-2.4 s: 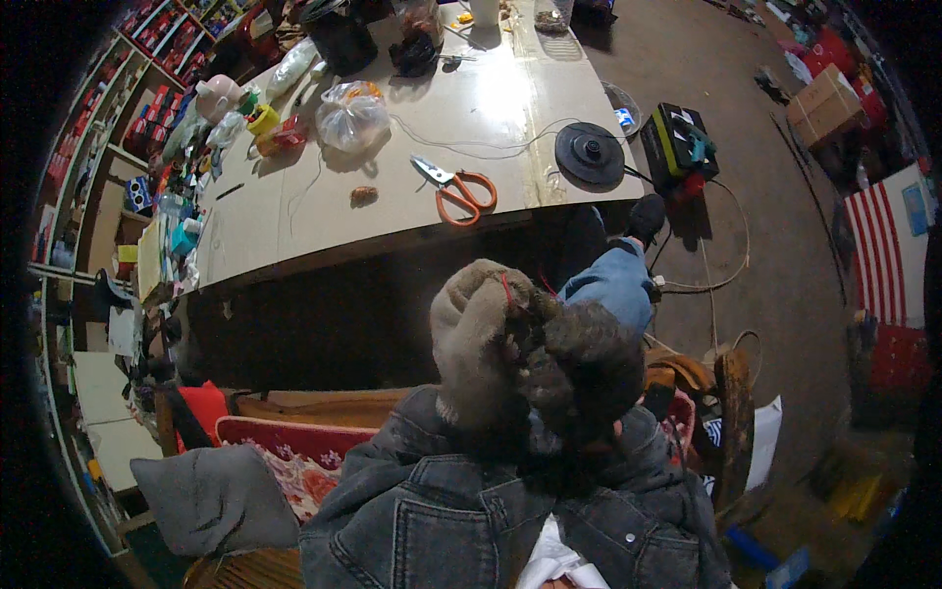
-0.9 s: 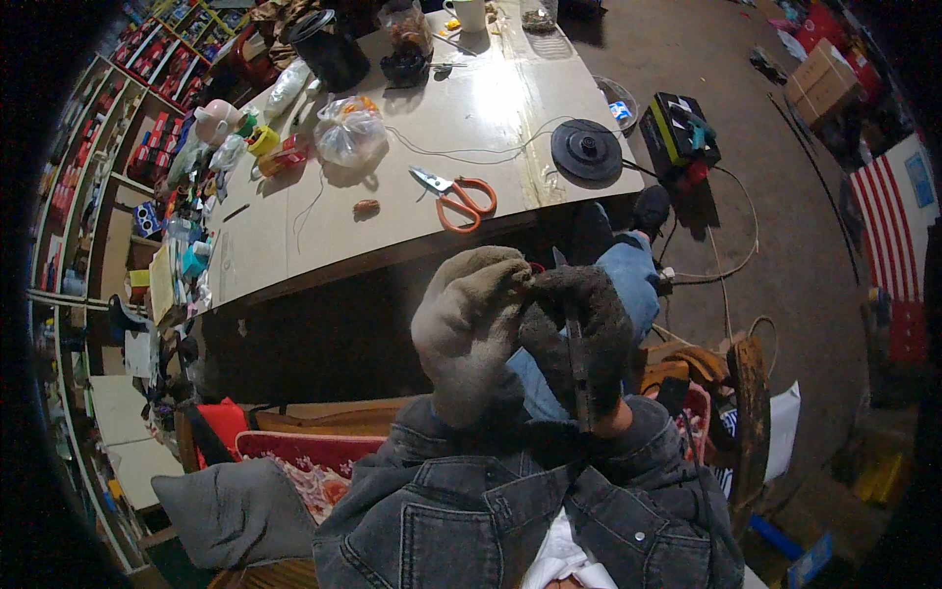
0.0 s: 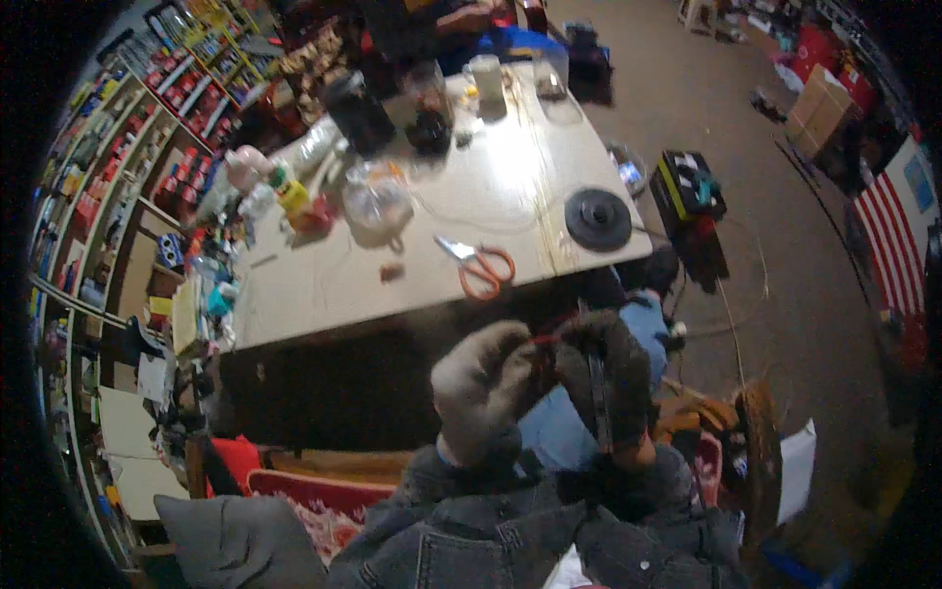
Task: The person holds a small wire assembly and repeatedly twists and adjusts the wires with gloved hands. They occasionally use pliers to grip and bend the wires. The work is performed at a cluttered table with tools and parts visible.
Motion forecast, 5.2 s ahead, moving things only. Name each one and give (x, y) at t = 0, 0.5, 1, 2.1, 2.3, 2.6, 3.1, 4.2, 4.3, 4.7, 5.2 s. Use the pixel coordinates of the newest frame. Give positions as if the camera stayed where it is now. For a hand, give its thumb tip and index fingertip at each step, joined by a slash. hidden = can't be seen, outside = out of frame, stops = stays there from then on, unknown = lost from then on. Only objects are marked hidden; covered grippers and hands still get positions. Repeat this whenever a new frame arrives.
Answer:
thin red and black wire assembly: (542, 342) (551, 361) (547, 348) (549, 356) (554, 365) (549, 361) (546, 354) (558, 363) (558, 365) (570, 361) (563, 356)
long dark utility knife: (599, 390) (603, 385) (588, 379) (605, 399) (615, 395) (608, 396) (594, 403) (627, 384) (626, 384) (631, 370) (620, 383)
left hand: (523, 358)/(519, 335) (537, 382)/(544, 366) (537, 369)/(538, 352) (548, 392)/(551, 375) (541, 385)/(547, 372) (539, 382)/(543, 368) (541, 387)/(543, 374) (538, 380)/(544, 370) (538, 381)/(545, 372) (540, 387)/(548, 381) (552, 391)/(556, 368)
right hand: (557, 351)/(566, 333) (563, 348)/(564, 327) (558, 369)/(558, 345) (561, 393)/(563, 362) (565, 387)/(567, 358) (559, 382)/(561, 353) (554, 394)/(557, 361) (580, 370)/(574, 351) (580, 367)/(576, 351) (594, 345)/(589, 334) (579, 355)/(575, 338)

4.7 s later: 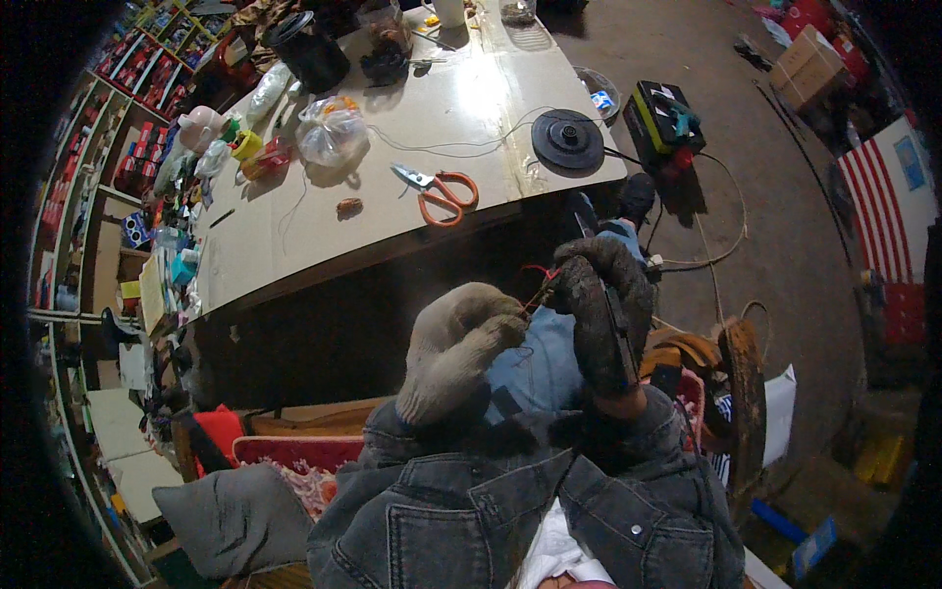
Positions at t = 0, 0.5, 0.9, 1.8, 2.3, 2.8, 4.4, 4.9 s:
thin red and black wire assembly: (540, 292) (532, 286) (528, 300) (539, 326) (523, 314) (502, 305) (537, 329) (506, 291)
long dark utility knife: (611, 302) (599, 317) (617, 321) (595, 329) (603, 307) (569, 301) (611, 307) (571, 318)
left hand: (508, 322)/(517, 315) (522, 326)/(526, 300) (508, 313)/(516, 306) (494, 343)/(496, 321) (483, 307)/(494, 301) (487, 297)/(498, 294) (492, 322)/(512, 308) (483, 294)/(484, 270)
right hand: (567, 273)/(561, 261) (551, 284)/(545, 265) (571, 304)/(568, 279) (525, 366)/(527, 324) (562, 307)/(557, 282) (522, 291)/(521, 264) (554, 316)/(552, 298) (509, 314)/(515, 293)

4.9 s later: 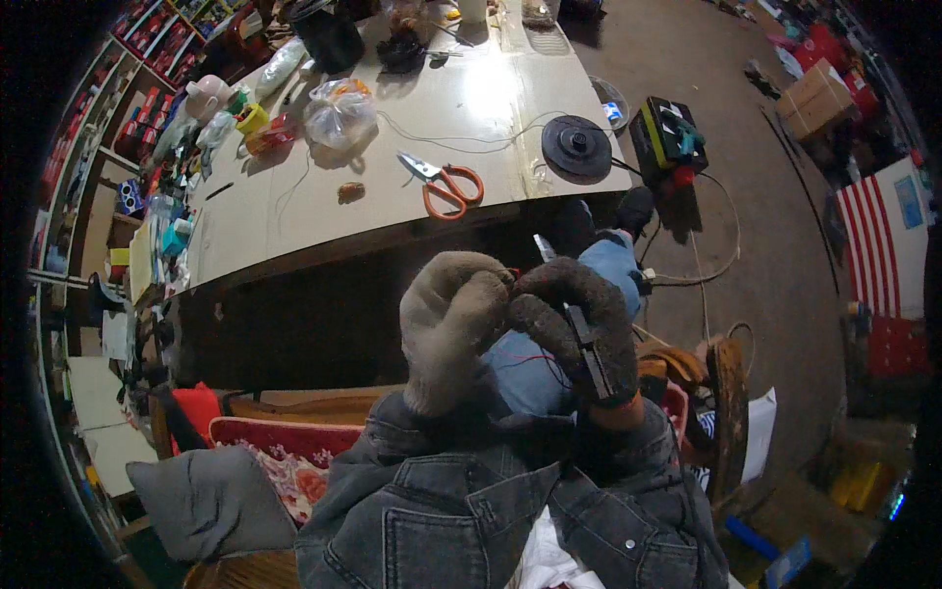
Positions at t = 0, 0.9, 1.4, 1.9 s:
thin red and black wire assembly: (514, 287) (466, 291) (448, 309) (492, 310)
long dark utility knife: (577, 320) (518, 321) hidden hidden
left hand: (491, 287)/(492, 264) (396, 259)/(423, 236) (323, 241)/(345, 231) (373, 250)/(391, 241)
right hand: (516, 310)/(523, 289) (483, 312)/(485, 288) (476, 314)/(477, 293) (449, 364)/(443, 337)

